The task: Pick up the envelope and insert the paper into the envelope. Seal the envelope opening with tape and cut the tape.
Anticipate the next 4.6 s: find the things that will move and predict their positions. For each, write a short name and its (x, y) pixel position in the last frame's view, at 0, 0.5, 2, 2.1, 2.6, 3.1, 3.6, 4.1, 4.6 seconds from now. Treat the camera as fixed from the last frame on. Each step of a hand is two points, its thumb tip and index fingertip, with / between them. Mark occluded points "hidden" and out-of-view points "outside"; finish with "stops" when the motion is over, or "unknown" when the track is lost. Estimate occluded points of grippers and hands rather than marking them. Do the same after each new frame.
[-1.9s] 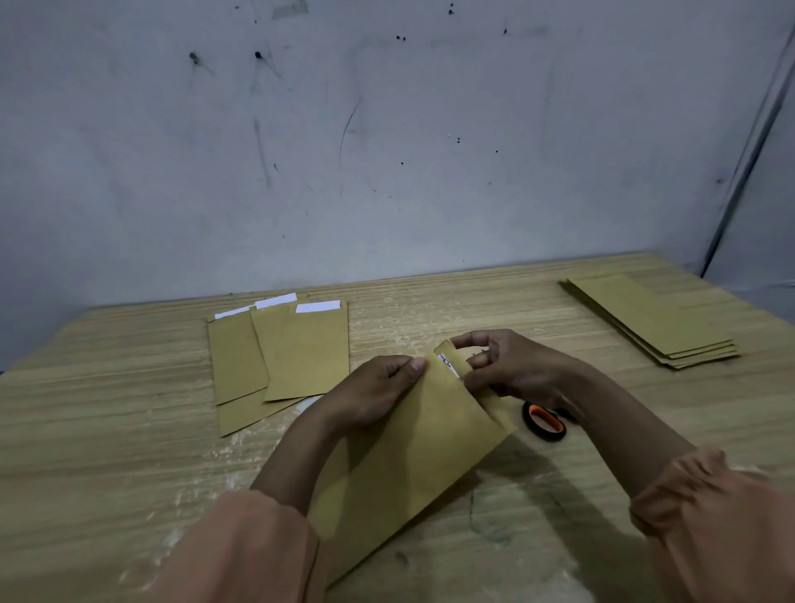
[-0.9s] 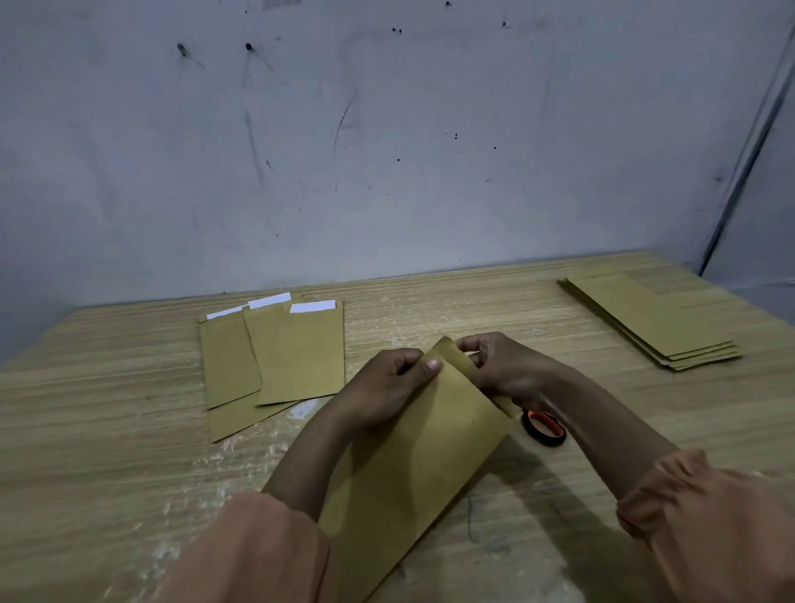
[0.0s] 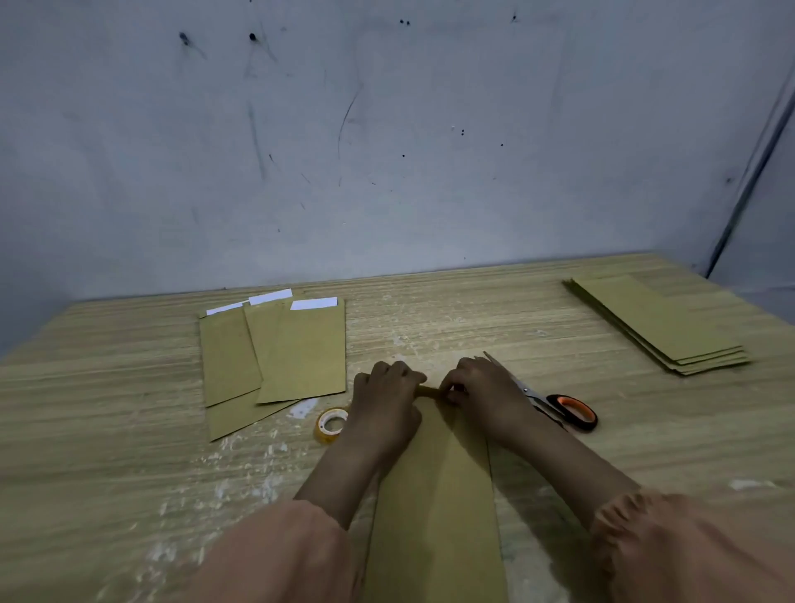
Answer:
brown envelope: (437, 491) (454, 491) (450, 474) stops
roll of clear yellowish tape: (332, 425) (332, 425) (336, 419) (336, 416) (377, 392) (402, 385) (394, 379) (386, 372) (395, 362)
left hand: (411, 394)/(425, 362) (424, 393)/(426, 381) (354, 403)/(342, 406) (353, 408)/(344, 408) (385, 401)/(383, 402) (407, 395)/(405, 392) (419, 377)/(406, 371) (423, 362)/(405, 381) (424, 349)/(398, 371)
right hand: (445, 385)/(433, 381) (453, 389)/(436, 383) (443, 402)/(420, 375) (443, 401)/(419, 375) (428, 377)/(420, 362) (428, 370)/(415, 363) (435, 371)/(432, 377) (454, 360)/(451, 376) (473, 348)/(466, 363)

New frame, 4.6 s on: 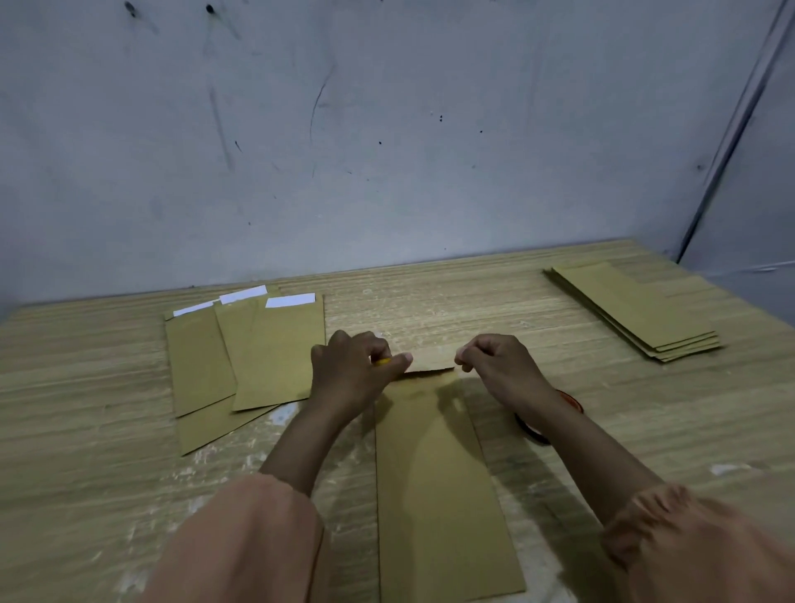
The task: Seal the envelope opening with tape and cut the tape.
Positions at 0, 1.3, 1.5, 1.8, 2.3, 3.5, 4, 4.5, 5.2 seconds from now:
left hand: (409, 347)/(383, 372) (385, 356)/(387, 373) (386, 361)/(384, 374) (393, 349)/(381, 367) (397, 362)/(383, 373) stops
right hand: (458, 344)/(452, 360) (453, 358)/(454, 376) (451, 362)/(459, 380) (452, 350)/(455, 366) (449, 366)/(457, 382) (439, 367)/(456, 377) (449, 362)/(449, 363) (455, 380)/(485, 370) (418, 355)/(416, 355)

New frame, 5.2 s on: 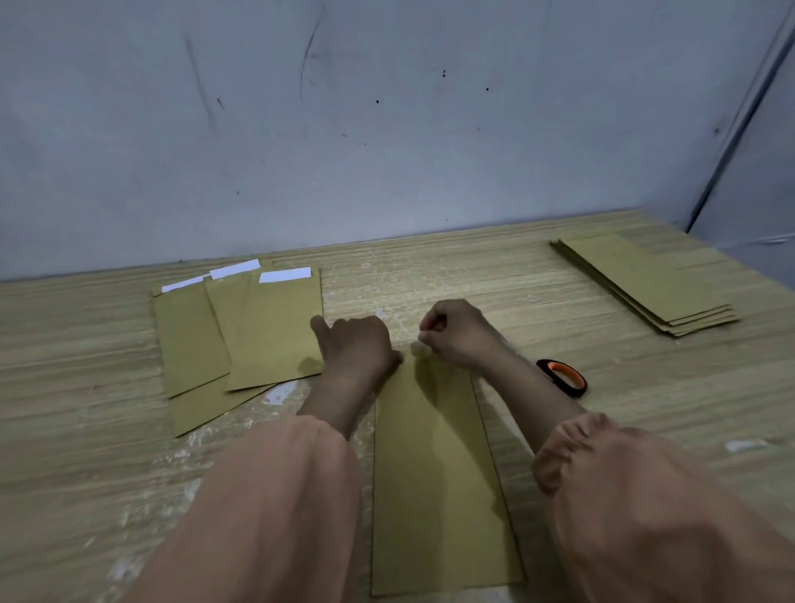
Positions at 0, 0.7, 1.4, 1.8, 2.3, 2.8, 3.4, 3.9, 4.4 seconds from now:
brown envelope: (437, 460) (441, 461) (443, 465) (469, 456) (468, 456) (483, 446) (470, 427) (475, 432) (498, 458)
left hand: (397, 340)/(378, 345) (385, 343)/(369, 347) (379, 347)/(358, 345) (373, 348)/(355, 360) (362, 358)/(349, 356) (361, 357)/(350, 362) (366, 353)/(348, 363) (358, 356)/(349, 371) (368, 352)/(359, 370)
right hand: (420, 332)/(419, 332) (395, 356)/(411, 352) (377, 355)/(404, 353) (386, 361)/(403, 354) (373, 364)/(402, 357) (376, 363)/(398, 353) (375, 364)/(397, 354) (398, 345)/(402, 345) (520, 370)/(536, 360)

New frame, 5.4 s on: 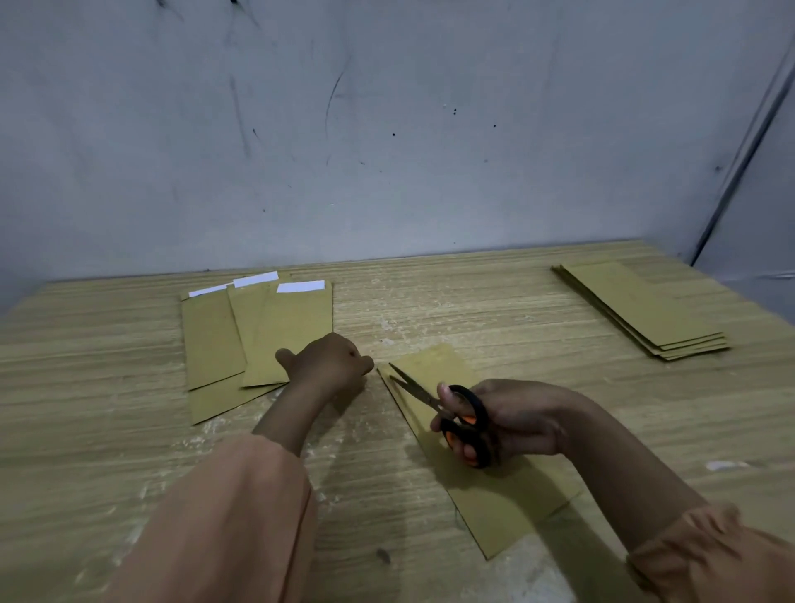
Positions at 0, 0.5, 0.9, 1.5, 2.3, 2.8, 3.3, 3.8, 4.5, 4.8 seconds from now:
black and orange scissors: (447, 413) (423, 409) (421, 412) (425, 414) (425, 412) (418, 409) (421, 406) (421, 406) (418, 407) (411, 404)
left hand: (361, 353)/(353, 369) (362, 350)/(353, 370) (360, 349)/(352, 368) (356, 353)/(348, 369) (353, 354)/(349, 364) (360, 352)/(354, 363) (352, 347)/(346, 358) (351, 351)/(348, 360) (349, 342)/(344, 353) (353, 350)/(346, 364)
right hand: (427, 388)/(432, 432) (421, 374)/(411, 432) (415, 379)/(404, 428) (413, 380)/(407, 426) (413, 380)/(407, 428) (399, 370)/(400, 423) (401, 371)/(403, 422) (402, 370)/(404, 421) (406, 368)/(399, 426) (397, 362)/(395, 420)

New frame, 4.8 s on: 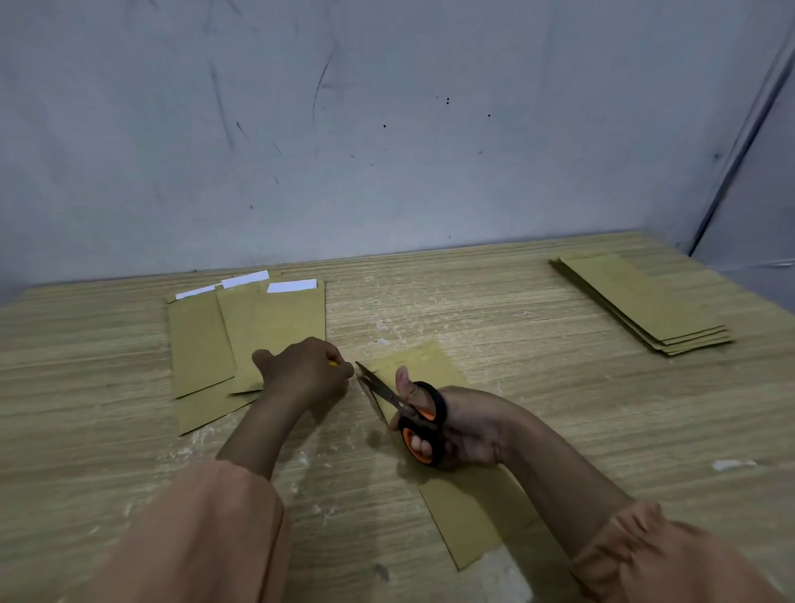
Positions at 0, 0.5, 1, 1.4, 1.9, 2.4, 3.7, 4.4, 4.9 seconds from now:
brown envelope: (452, 445) (452, 445) (452, 445) (452, 445) (452, 445) (452, 445) (459, 445) (452, 447) (449, 461)
roll of clear yellowish tape: (330, 363) (328, 362) (318, 365) (316, 378) (314, 397) (311, 417) hidden (315, 416) (315, 416)
black and orange scissors: (407, 410) (401, 409) (402, 411) (397, 416) (389, 420) (390, 426) (513, 376) (554, 385) (554, 385)
left hand: (346, 353)/(340, 367) (344, 351)/(338, 364) (337, 351)/(334, 364) (338, 380)/(337, 382) (328, 388)/(327, 399) (354, 395)/(332, 380) (369, 364)/(367, 360) (388, 339)/(399, 334) (407, 342)/(402, 336)
right hand: (392, 366)/(392, 427) (388, 368)/(386, 424) (387, 370)/(386, 427) (387, 376)/(384, 429) (384, 379)/(385, 432) (381, 380)/(382, 434) (505, 395)/(530, 370) (427, 322)/(436, 345) (439, 334)/(438, 352)

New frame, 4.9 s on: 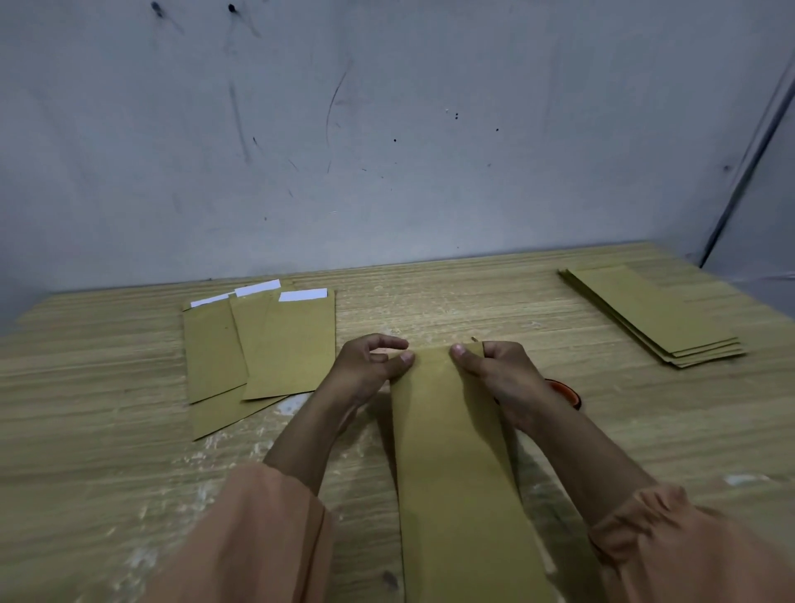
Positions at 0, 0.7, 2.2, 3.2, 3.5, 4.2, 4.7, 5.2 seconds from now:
brown envelope: (457, 470) (458, 468) (488, 397) (647, 312) (649, 311) (632, 301) stops
brown envelope with white paper: (293, 343) (293, 343) (293, 343) (293, 343) (293, 343) (293, 343) (299, 344) (309, 304)
left hand: (416, 352)/(411, 345) (409, 347)/(407, 358) (425, 316)/(438, 325) (605, 304)/(604, 307) (616, 300)/(607, 295) (375, 315)/(374, 321) (304, 337)/(250, 320) (291, 281)/(294, 285)
right hand: (448, 344)/(447, 362) (461, 339)/(458, 355) (487, 327)/(492, 326) (668, 291)/(671, 274) (672, 290)/(676, 280) (440, 311)/(440, 305) (348, 338)/(353, 334) (363, 307)/(369, 307)

